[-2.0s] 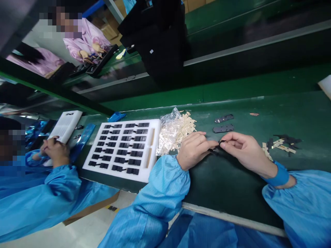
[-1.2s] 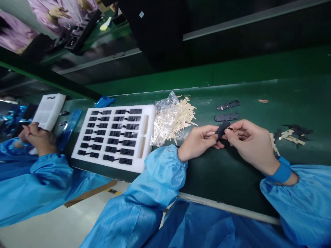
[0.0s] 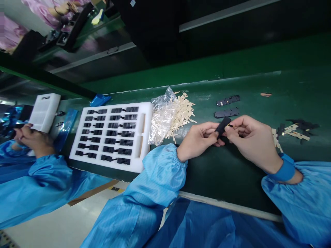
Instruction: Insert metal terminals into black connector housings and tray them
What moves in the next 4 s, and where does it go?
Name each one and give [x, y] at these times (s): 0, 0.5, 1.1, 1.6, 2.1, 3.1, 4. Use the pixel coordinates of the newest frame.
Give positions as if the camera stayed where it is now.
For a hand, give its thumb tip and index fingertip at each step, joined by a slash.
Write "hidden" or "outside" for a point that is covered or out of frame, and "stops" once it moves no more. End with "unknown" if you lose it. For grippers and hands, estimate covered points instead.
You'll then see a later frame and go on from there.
left hand: [226, 134]/[228, 131] [226, 133]/[227, 129] [227, 134]/[226, 131] [225, 126]/[217, 131] [229, 131]/[224, 127] [227, 135]/[221, 132] [226, 130]/[219, 128]
right hand: [225, 129]/[229, 130] [225, 129]/[229, 130] [227, 130]/[230, 132] [235, 124]/[241, 117] [231, 126]/[232, 121] [232, 129]/[237, 132] [232, 125]/[236, 119]

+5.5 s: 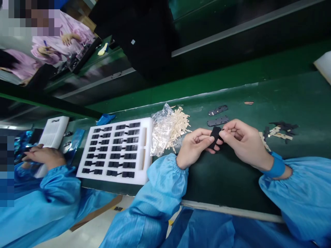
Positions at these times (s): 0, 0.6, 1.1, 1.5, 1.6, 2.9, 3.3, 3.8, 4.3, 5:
black connector housing: [215, 136] [213, 138] [217, 137] [217, 136] [217, 137] [217, 136] [215, 136] [217, 141] [223, 139] [220, 140]
thin black terminal strip: [221, 130] [219, 131] [223, 130] [222, 128] [222, 128] [223, 127] [229, 121] hidden hidden hidden
right hand: [220, 132]/[223, 133] [216, 137]/[220, 136] [224, 129]/[226, 130] [225, 128]/[225, 131] [225, 128]/[225, 131] [224, 127]/[225, 130] [226, 123]/[226, 122] [221, 133]/[214, 136] [222, 130]/[211, 134] [215, 141]/[210, 135]

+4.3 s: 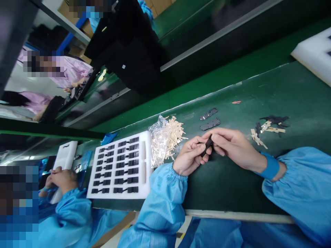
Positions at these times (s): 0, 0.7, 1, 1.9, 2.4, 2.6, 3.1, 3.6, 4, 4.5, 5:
black connector housing: [207, 145] [203, 146] [202, 149] [193, 147] [196, 104] [193, 97] stops
black connector housing: [210, 125] [210, 125] [210, 125] [210, 125] [210, 125] [210, 125] [209, 126] [207, 126] [205, 124] [206, 126] [194, 126]
thin black and gold terminal strip: hidden hidden hidden hidden hidden hidden hidden hidden [265, 130] [260, 125] [205, 129]
left hand: [206, 146]/[207, 143] [205, 147]/[207, 143] [208, 147]/[209, 144] [208, 143]/[209, 138] [192, 131]/[199, 133] [200, 132]/[203, 127] [206, 128]/[207, 126] [204, 128]/[207, 122] [203, 127]/[205, 124] [204, 128]/[206, 125] [199, 127]/[200, 123]
right hand: [211, 134]/[203, 139] [205, 146]/[202, 140] [213, 132]/[205, 139] [209, 133]/[213, 137] [222, 119]/[220, 118] [209, 133]/[211, 133] [222, 118]/[222, 120] [260, 132]/[271, 131] [262, 130]/[268, 129] [266, 127]/[268, 127] [205, 134]/[212, 130]

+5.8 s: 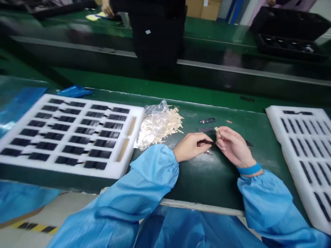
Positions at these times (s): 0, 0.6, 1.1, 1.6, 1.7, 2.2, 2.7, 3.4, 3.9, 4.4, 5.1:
black connector housing: [205, 143] [200, 132] [203, 137] [186, 123] [181, 121] [197, 135] [198, 138] [181, 122] [200, 141] [206, 140] [199, 134]
thin black and gold terminal strip: [216, 130] [206, 138] [208, 143] [208, 133] [208, 133] [204, 138] [206, 140] [204, 136] [209, 136] [223, 127] [214, 133]
left hand: [210, 145]/[213, 145] [205, 137]/[197, 139] [205, 141]/[206, 138] [188, 127]/[187, 129] [181, 123]/[180, 127] [203, 137]/[202, 136] [203, 140]/[203, 139] [190, 121]/[187, 124] [201, 139]/[200, 135] [206, 142]/[206, 146] [202, 138]/[203, 138]
right hand: [220, 132]/[219, 131] [206, 140]/[208, 141] [209, 141]/[209, 140] [210, 137]/[209, 139] [210, 136]/[209, 139] [207, 140]/[206, 140] [207, 140]/[205, 141] [210, 138]/[208, 141] [212, 133]/[208, 142] [220, 128]/[221, 135] [211, 135]/[213, 138]

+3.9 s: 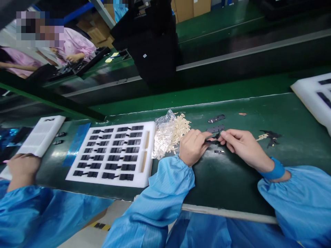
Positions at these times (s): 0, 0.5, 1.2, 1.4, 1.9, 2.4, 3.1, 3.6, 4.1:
black connector housing: [211, 141] [217, 139] [209, 134] [212, 134] [215, 137] stops
thin black and gold terminal strip: [219, 135] [233, 122] [224, 131] [221, 133] [220, 136] stops
left hand: [211, 139]/[210, 135] [217, 142]/[220, 145] [213, 138]/[215, 137] [216, 141]/[216, 134] [218, 144]/[219, 137] [220, 144]/[219, 138] [217, 145]/[219, 138] [220, 144]/[219, 138] [221, 141]/[218, 139]
right hand: [221, 131]/[220, 141] [229, 124]/[233, 130] [221, 134]/[225, 135] [220, 136]/[223, 137] [219, 138]/[221, 138] [220, 139]/[221, 139] [219, 139]/[221, 140] stops

